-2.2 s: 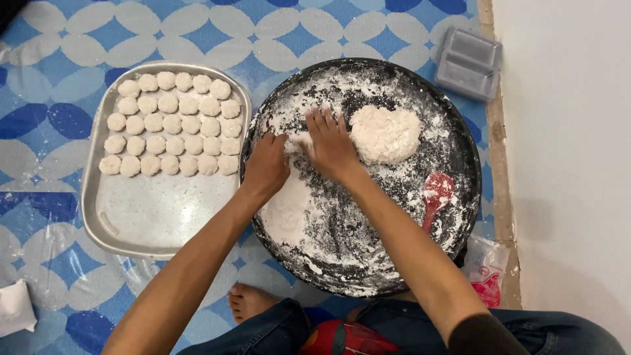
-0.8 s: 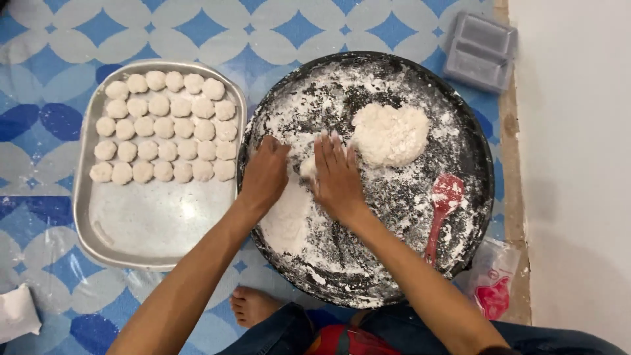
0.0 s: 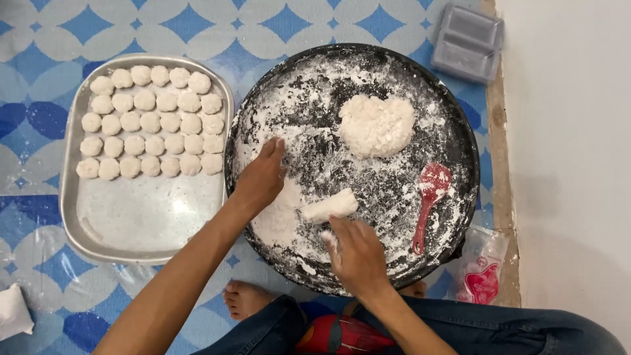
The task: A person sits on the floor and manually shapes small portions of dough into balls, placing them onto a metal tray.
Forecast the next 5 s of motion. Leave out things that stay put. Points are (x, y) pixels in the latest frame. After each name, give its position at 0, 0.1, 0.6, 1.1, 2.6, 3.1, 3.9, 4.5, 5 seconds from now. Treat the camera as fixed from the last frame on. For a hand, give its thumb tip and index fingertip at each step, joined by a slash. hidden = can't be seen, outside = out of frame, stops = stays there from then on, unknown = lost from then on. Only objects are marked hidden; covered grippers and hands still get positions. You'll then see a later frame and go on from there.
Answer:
white dough log: (330, 206) (332, 206) (328, 167) (328, 208) (330, 145) (337, 181) (339, 168) (335, 177) (338, 159)
left hand: (284, 168)/(280, 137) (286, 172)/(283, 144) (271, 168)/(278, 138) (269, 170)/(270, 134) (269, 174)/(270, 135) (267, 173)/(271, 135) (271, 172)/(274, 134) (273, 177)/(278, 136) (275, 178)/(277, 136)
right hand: (327, 239)/(331, 216) (325, 230)/(330, 210) (282, 146)/(291, 112) (315, 219)/(321, 179) (283, 129)/(291, 93) (297, 205)/(305, 170) (294, 166)/(308, 141) (323, 195)/(330, 156) (296, 175)/(305, 146)

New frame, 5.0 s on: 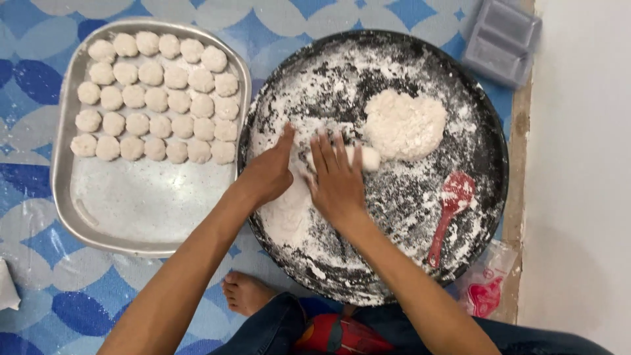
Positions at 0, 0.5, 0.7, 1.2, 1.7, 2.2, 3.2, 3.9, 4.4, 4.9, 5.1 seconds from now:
white dough log: (349, 158) (348, 153) (348, 148) (340, 138) (346, 162) (346, 176) (350, 210) (354, 185) (350, 221) (353, 213) (357, 187)
left hand: (281, 173)/(286, 127) (281, 174)/(287, 127) (281, 172)/(286, 126) (280, 169)/(286, 125) (279, 170)/(284, 125) (278, 168)/(284, 123) (273, 164)/(280, 121) (272, 168)/(281, 125) (266, 163)/(273, 121) (272, 165)/(278, 122) (270, 165)/(282, 121)
right hand: (303, 171)/(315, 140) (322, 171)/(327, 132) (302, 172)/(313, 138) (294, 154)/(302, 124) (300, 194)/(313, 161) (308, 217)/(315, 185) (319, 249)/(333, 205) (309, 171)/(323, 128) (321, 244)/(338, 201) (317, 212)/(339, 171) (326, 154)/(345, 112)

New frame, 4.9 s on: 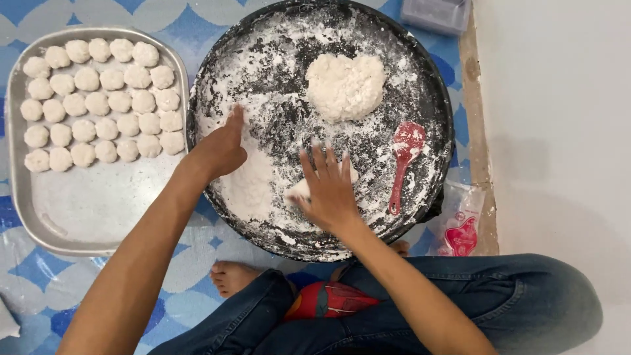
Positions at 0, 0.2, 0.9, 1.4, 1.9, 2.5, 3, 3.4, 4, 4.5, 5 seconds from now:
white dough log: (321, 184) (315, 157) (339, 155) (358, 151) (345, 149) (364, 144) (361, 150) (368, 149) (374, 136) (381, 147) (391, 161)
small dough piece: hidden hidden hidden hidden hidden hidden hidden hidden (438, 116) (387, 142) (391, 138)
left hand: (236, 153)/(236, 111) (233, 152)/(239, 110) (253, 124)/(260, 105) (245, 134)/(255, 110) (277, 133)/(281, 119) (370, 173)/(356, 125) (349, 165)/(350, 145) (370, 152)/(368, 140) (383, 149)/(364, 118) (387, 131)/(389, 129) (406, 159)/(388, 117)
right hand: (287, 190)/(302, 148) (280, 130)/(290, 87) (354, 161)/(340, 141) (379, 135)/(379, 120) (352, 161)/(345, 131) (376, 143)/(372, 120) (375, 156)/(377, 136) (378, 151)/(381, 138) (430, 118)/(441, 97) (385, 151)/(422, 93) (393, 150)/(424, 96)

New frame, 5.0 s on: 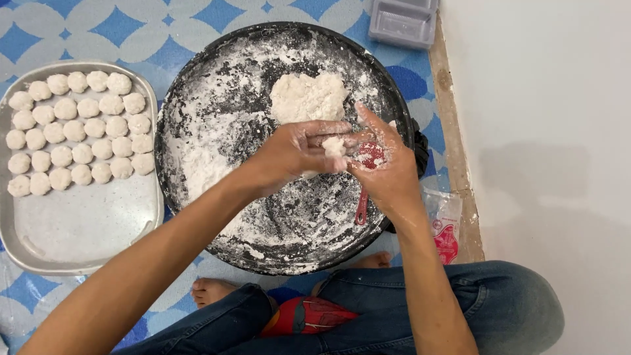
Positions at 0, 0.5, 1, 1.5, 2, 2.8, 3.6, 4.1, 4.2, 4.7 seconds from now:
small dough piece: (334, 147) (333, 140) (326, 158) (321, 131) (302, 147) (348, 149) (274, 157) (269, 148) (268, 146) (264, 138)
left hand: (344, 167)/(335, 126) (333, 159)/(342, 130) (333, 184)/(356, 109) (335, 144)/(339, 115) (327, 140)/(330, 129) (328, 152)/(323, 111) (298, 202)/(295, 162) (263, 147)/(231, 117) (266, 143)/(241, 115) (248, 128)/(257, 109)
right hand: (336, 159)/(362, 104) (343, 154)/(348, 113) (349, 177)/(352, 119) (339, 166)/(369, 109) (374, 163)/(387, 114) (358, 157)/(346, 131) (368, 130)/(355, 120) (365, 129)/(352, 125) (365, 135)/(352, 129) (343, 138)/(338, 129)

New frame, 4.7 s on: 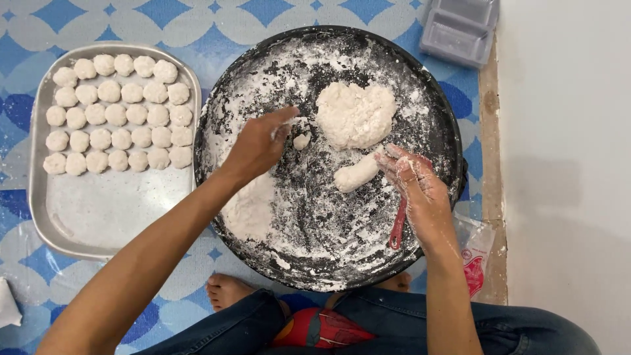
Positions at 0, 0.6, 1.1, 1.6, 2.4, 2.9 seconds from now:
small dough piece: (302, 141) (290, 133) hidden hidden (298, 165) (298, 167)
left hand: (287, 129)/(299, 111) (311, 142)/(275, 104) (323, 198)/(309, 152) (322, 189)/(309, 145) (314, 212)/(324, 175) (310, 216)/(311, 168)
right hand: (401, 159)/(389, 146) (404, 157)/(390, 146) (421, 156)/(398, 147) (426, 155)/(400, 148) (438, 156)/(405, 145) (369, 165)/(350, 157)

